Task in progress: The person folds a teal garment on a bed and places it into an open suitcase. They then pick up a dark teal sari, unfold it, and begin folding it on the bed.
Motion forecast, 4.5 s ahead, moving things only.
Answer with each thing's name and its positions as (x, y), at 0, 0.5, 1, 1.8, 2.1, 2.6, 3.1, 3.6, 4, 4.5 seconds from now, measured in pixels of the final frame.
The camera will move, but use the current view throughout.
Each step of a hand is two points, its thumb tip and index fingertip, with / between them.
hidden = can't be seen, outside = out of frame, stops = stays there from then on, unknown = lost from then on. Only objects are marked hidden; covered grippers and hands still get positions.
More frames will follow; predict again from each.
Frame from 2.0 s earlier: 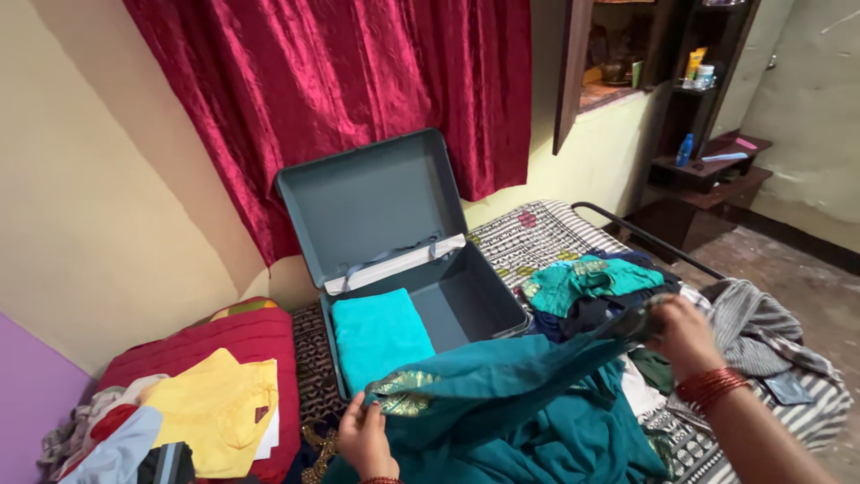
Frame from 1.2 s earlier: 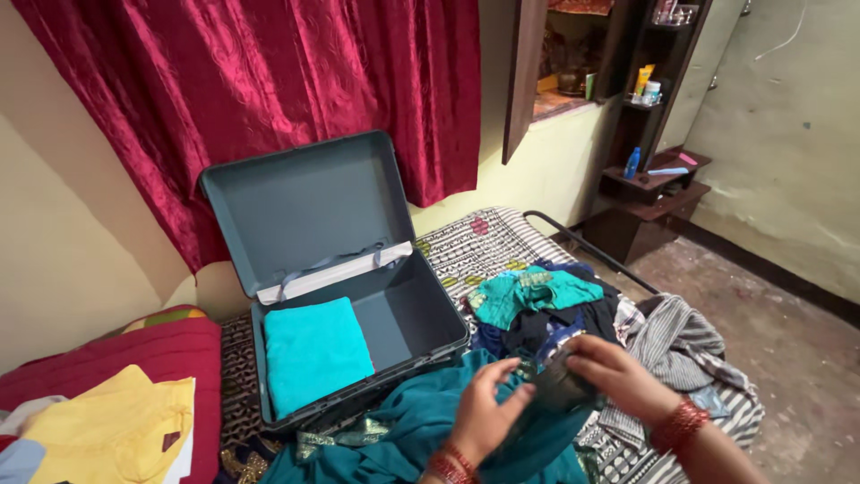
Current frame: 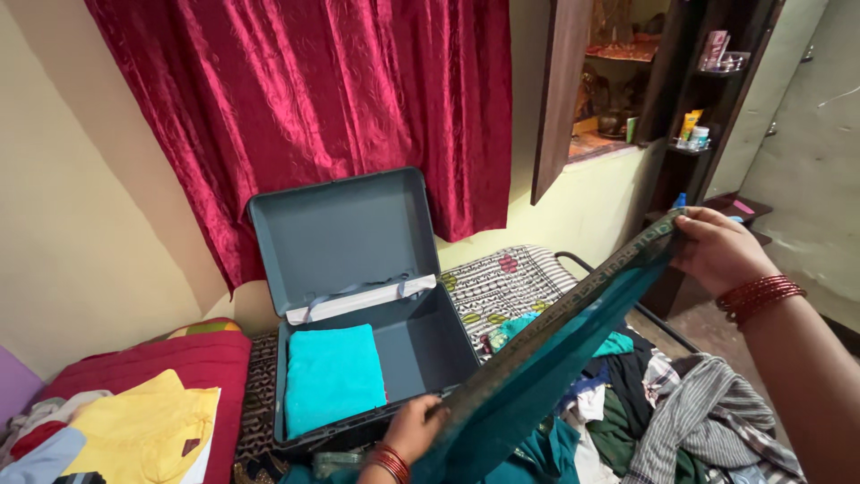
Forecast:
dark teal sari with gold border: (531, 397) (497, 400) (494, 416) (517, 432) (522, 428) (563, 412) (586, 403) (554, 410) (530, 430) (505, 463)
left hand: (447, 409)/(441, 405) (390, 333)/(393, 334) (390, 330)/(395, 335) (517, 349)/(518, 351) (526, 360)/(529, 357) (511, 407)/(505, 395) (480, 418)/(474, 416) (439, 378)/(442, 384) (398, 368)/(405, 371) (346, 394)/(357, 398)
right hand: (682, 219)/(671, 214) (699, 288)/(691, 286) (663, 316)/(656, 305) (528, 363)/(515, 355) (551, 360)/(549, 371) (620, 320)/(615, 326) (696, 279)/(691, 284) (683, 307)/(678, 316) (666, 330)/(663, 343) (648, 355)/(644, 364)

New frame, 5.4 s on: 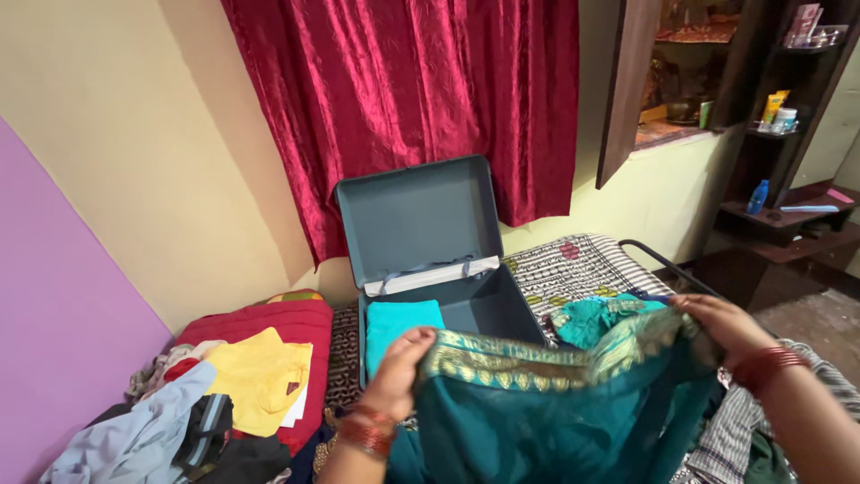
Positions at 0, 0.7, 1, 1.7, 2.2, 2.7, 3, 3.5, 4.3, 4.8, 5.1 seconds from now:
dark teal sari with gold border: (551, 423) (548, 442) (546, 442) (557, 409) (586, 395) (597, 369) (624, 353) (651, 332) (605, 378) (588, 392) (601, 392)
left hand: (427, 336)/(435, 335) (527, 333)/(531, 334) (518, 328)/(515, 313) (526, 357)/(509, 365) (514, 389)/(510, 381) (481, 325)/(479, 323) (514, 352)/(507, 348) (519, 368)/(514, 368) (549, 309)/(550, 310) (583, 311)/(582, 309) (580, 336)/(564, 317)
right hand: (685, 300)/(672, 297) (535, 344)/(525, 328) (538, 335)/(533, 335) (571, 265)/(569, 273) (681, 219)/(674, 225) (742, 233)/(729, 239) (764, 198)/(750, 210) (769, 139)/(758, 153) (642, 301)/(631, 280) (592, 331)/(588, 338) (603, 310)/(593, 314)

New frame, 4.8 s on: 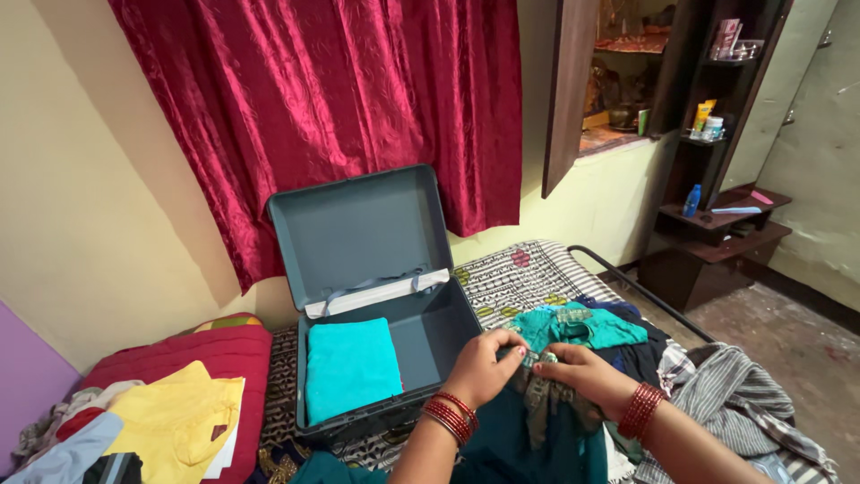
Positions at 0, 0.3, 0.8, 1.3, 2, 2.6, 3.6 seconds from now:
dark teal sari with gold border: (531, 437) (545, 434) (520, 470) outside outside outside outside
left hand: (522, 350)/(523, 346) (521, 375)/(505, 354) (519, 403)/(480, 370) (493, 397)/(476, 383) (470, 410)/(459, 390) (438, 400)/(436, 393) (302, 421)/(307, 405)
right hand: (535, 367)/(532, 373) (546, 341)/(538, 345) (538, 366)/(513, 387) (519, 371)/(491, 391) (499, 398)/(477, 408) (493, 423)/(489, 400) (460, 439)/(462, 426)

